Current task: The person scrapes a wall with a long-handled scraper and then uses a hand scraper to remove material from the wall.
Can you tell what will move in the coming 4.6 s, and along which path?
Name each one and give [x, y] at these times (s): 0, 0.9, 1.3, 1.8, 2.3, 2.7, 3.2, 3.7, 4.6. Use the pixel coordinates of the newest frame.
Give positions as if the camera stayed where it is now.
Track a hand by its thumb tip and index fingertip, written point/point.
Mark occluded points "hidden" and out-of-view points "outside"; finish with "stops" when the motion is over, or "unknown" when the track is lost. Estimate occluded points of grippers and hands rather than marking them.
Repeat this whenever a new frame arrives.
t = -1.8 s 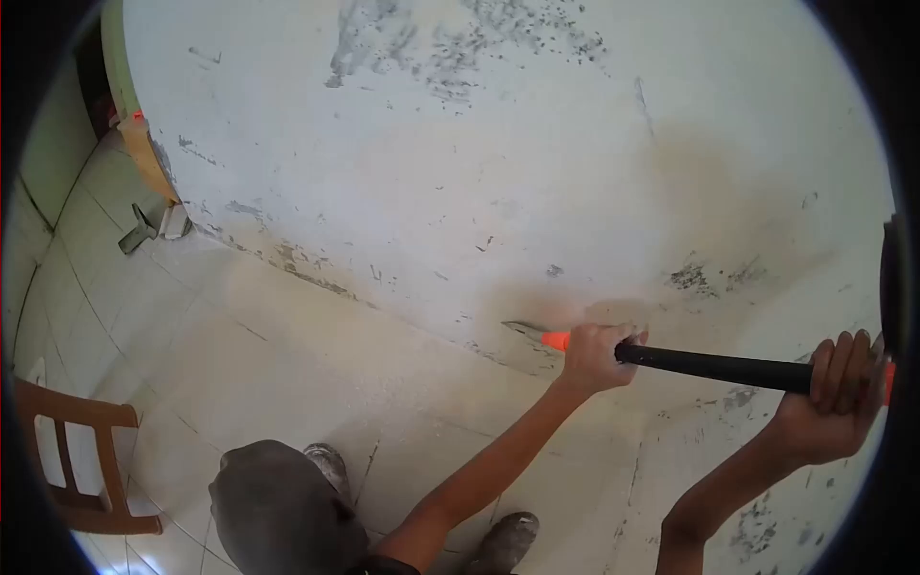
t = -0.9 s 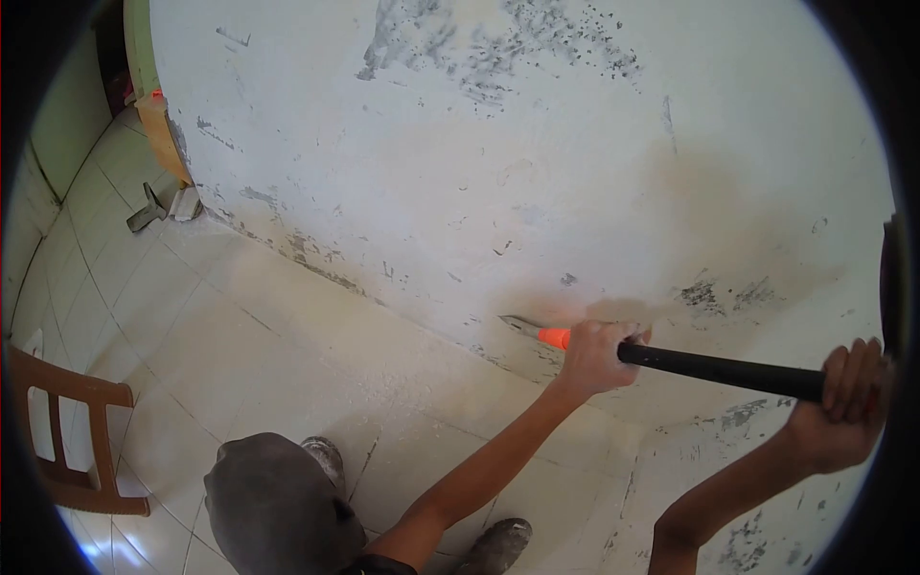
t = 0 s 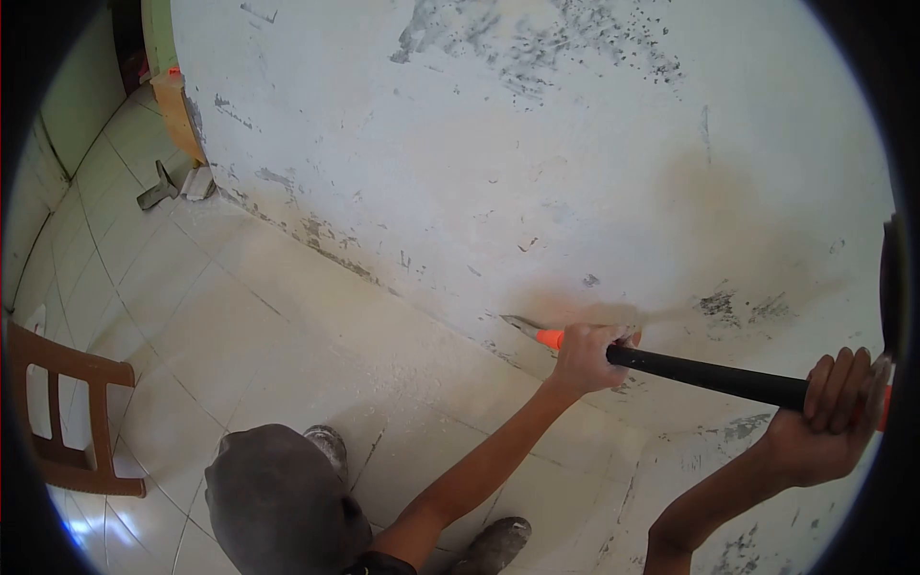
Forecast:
orange and black long-handled scraper: [622, 356] [618, 361] [618, 364] [615, 368] [621, 365] [604, 362] [610, 359] [623, 351] [599, 325]
left hand: [631, 338]/[616, 347] [627, 340]/[613, 347] [625, 346]/[613, 353] [625, 352]/[611, 359] [635, 345]/[616, 356] [613, 345]/[598, 354] [623, 341]/[605, 349] [640, 329]/[619, 338] [611, 302]/[596, 311]
right hand: [873, 375]/[867, 348] [863, 349]/[847, 380] [858, 372]/[843, 398] [855, 392]/[843, 404] [868, 392]/[859, 395] [845, 388]/[833, 394] [855, 390]/[846, 397] unknown

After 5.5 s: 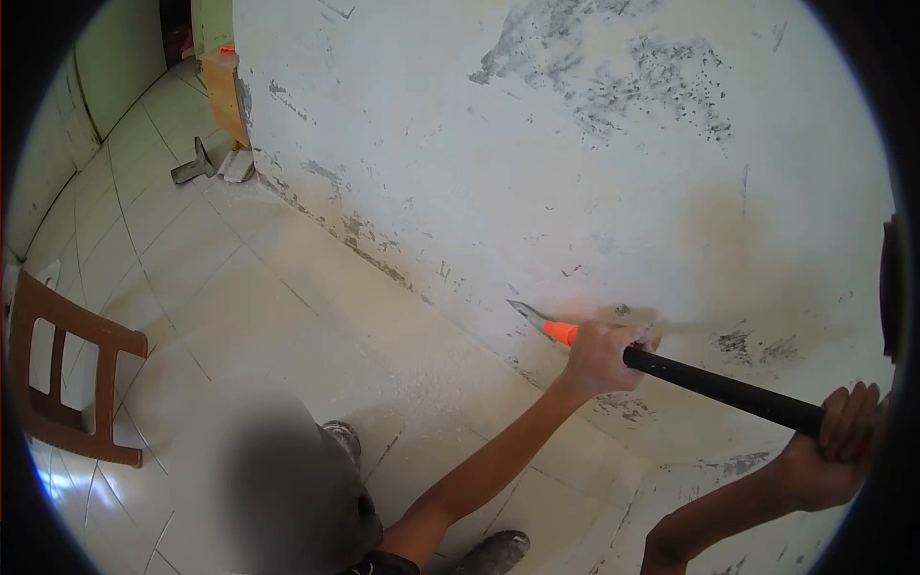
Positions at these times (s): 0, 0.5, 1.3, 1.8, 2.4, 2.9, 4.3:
orange and black long-handled scraper: [638, 359] [634, 359] [684, 403] [736, 396] [705, 447] [665, 501] [599, 467]
left hand: [646, 342]/[632, 347] [643, 346]/[629, 351] [697, 389]/[677, 395] [745, 376]/[720, 381] [715, 435]/[692, 440] [666, 486]/[668, 480] [618, 448]/[629, 446]

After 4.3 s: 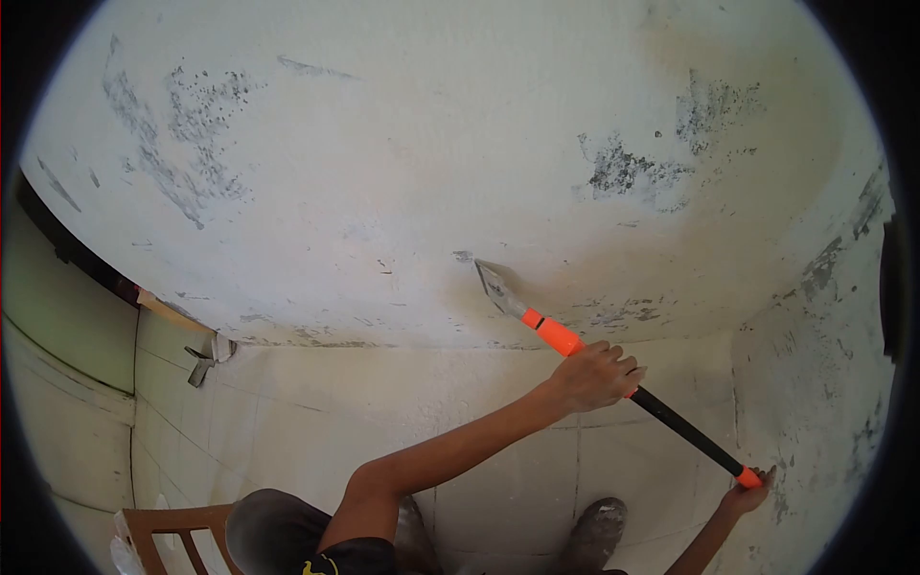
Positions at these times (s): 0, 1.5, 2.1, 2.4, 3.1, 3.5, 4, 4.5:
orange and black long-handled scraper: [640, 397] [603, 391] [604, 384] [589, 370] [598, 366] [580, 358] [589, 369] [586, 365]
left hand: [620, 379]/[634, 368] [585, 375]/[598, 362] [583, 368]/[595, 358] [571, 357]/[584, 346] [578, 358]/[591, 346] [557, 348]/[571, 332] [572, 359]/[585, 346] [570, 355]/[576, 345]
right hand: [771, 473]/[770, 464] [732, 456]/[732, 446] [724, 440]/[719, 434] [718, 417]/[708, 419] [722, 418]/[713, 419] [645, 396]/[659, 388] [601, 369]/[611, 382] [602, 371]/[605, 368]

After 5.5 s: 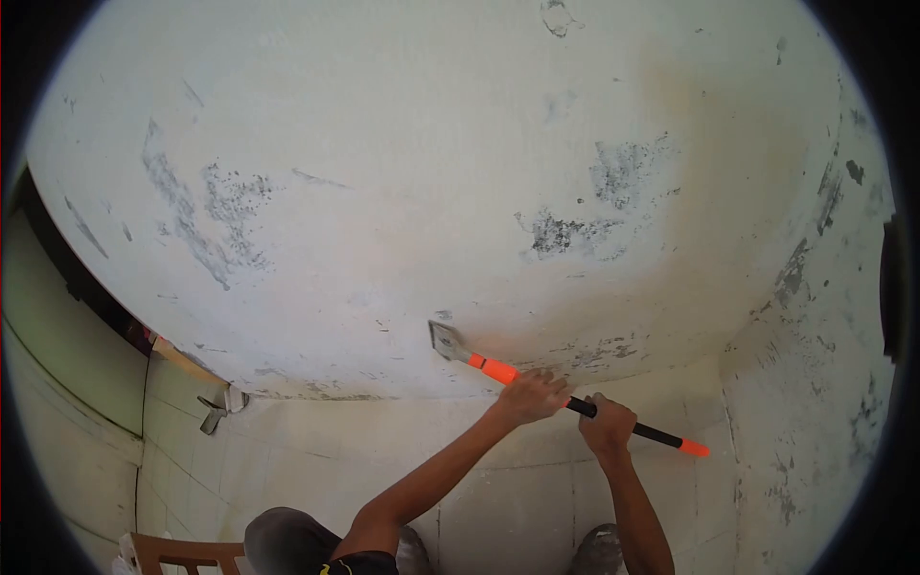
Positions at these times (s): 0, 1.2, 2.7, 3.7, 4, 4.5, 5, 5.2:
orange and black long-handled scraper: [575, 404] [573, 400] [640, 412] [643, 398] [636, 406] [631, 408] [628, 409] [636, 406]
left hand: [561, 397]/[567, 385] [558, 392]/[564, 383] [623, 403]/[624, 398] [623, 390]/[631, 381] [617, 397]/[622, 390] [615, 399]/[619, 393] [610, 400]/[611, 396] [618, 395]/[617, 392]
right hand: [588, 406]/[592, 406] [585, 399]/[591, 405] [647, 406]/[653, 419] [650, 394]/[656, 404] [645, 400]/[650, 413] [641, 403]/[645, 416] [635, 405]/[640, 415] [642, 400]/[646, 407]

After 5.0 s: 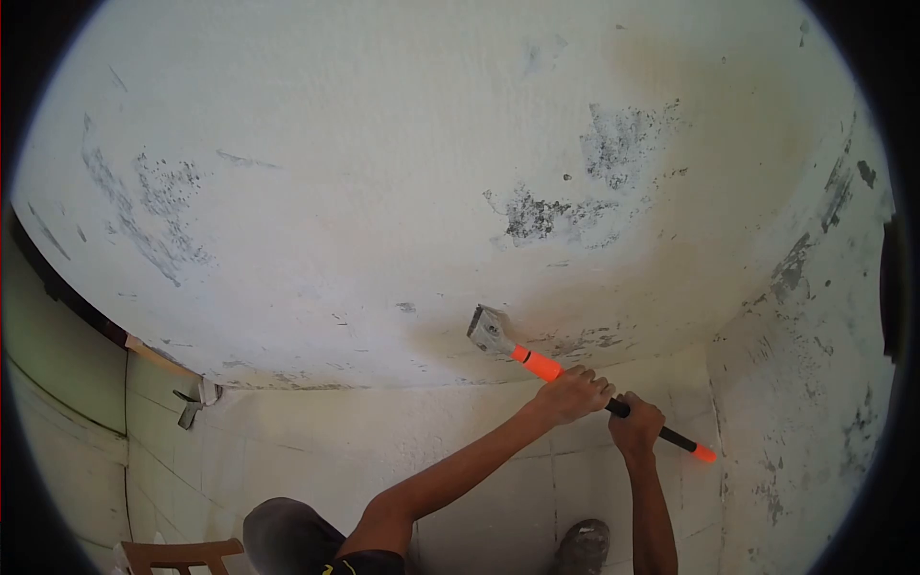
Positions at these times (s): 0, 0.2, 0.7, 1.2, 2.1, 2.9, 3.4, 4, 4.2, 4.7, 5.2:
orange and black long-handled scraper: [612, 405] [621, 402] [611, 393] [609, 394] [601, 399] [604, 404] [598, 401] [568, 398] [615, 418] [596, 408] [606, 414]
left hand: [593, 396]/[594, 391] [602, 391]/[601, 388] [593, 390]/[595, 384] [594, 391]/[595, 386] [583, 389]/[584, 386] [586, 396]/[592, 388] [577, 392]/[585, 385] [553, 390]/[557, 384] [602, 407]/[603, 403] [580, 399]/[586, 392] [592, 405]/[593, 402]
right hand: [620, 401]/[625, 411] [627, 396]/[631, 403] [619, 394]/[622, 395] [618, 396]/[621, 392] [609, 401]/[611, 399] [613, 406]/[615, 406] [605, 404]/[608, 401] [581, 399]/[587, 402] [623, 417]/[628, 427] [607, 413]/[609, 413] [616, 418]/[617, 420]

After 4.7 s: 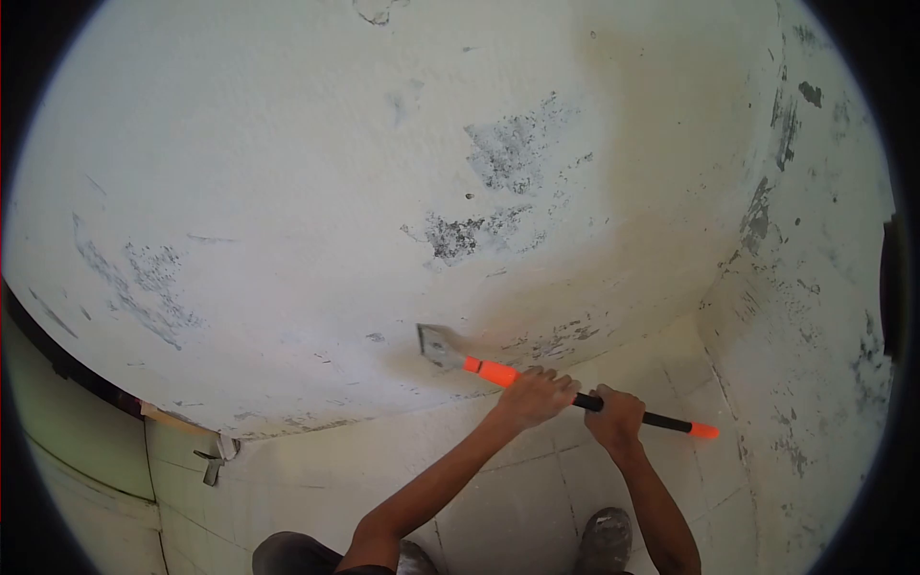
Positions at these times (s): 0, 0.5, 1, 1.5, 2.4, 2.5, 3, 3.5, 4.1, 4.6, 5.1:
orange and black long-handled scraper: [581, 400] [593, 403] [594, 402] [602, 395] [605, 391] [603, 385] [584, 382] [578, 384] [585, 394] [550, 392] [579, 391]
left hand: [562, 393]/[567, 386] [575, 397]/[576, 394] [578, 393]/[581, 388] [583, 386]/[583, 381] [587, 386]/[587, 379] [587, 381]/[588, 374] [569, 378]/[570, 373] [562, 377]/[562, 373] [566, 388]/[568, 381] [534, 388]/[533, 380] [560, 387]/[561, 380]
right hand: [595, 402]/[597, 401] [605, 405]/[607, 407] [607, 408]/[609, 405] [613, 399]/[616, 394] [613, 397]/[615, 395] [615, 390]/[617, 388] [602, 386]/[605, 385] [593, 389]/[595, 386] [598, 397]/[600, 396] [565, 398]/[568, 393] [590, 392]/[594, 392]

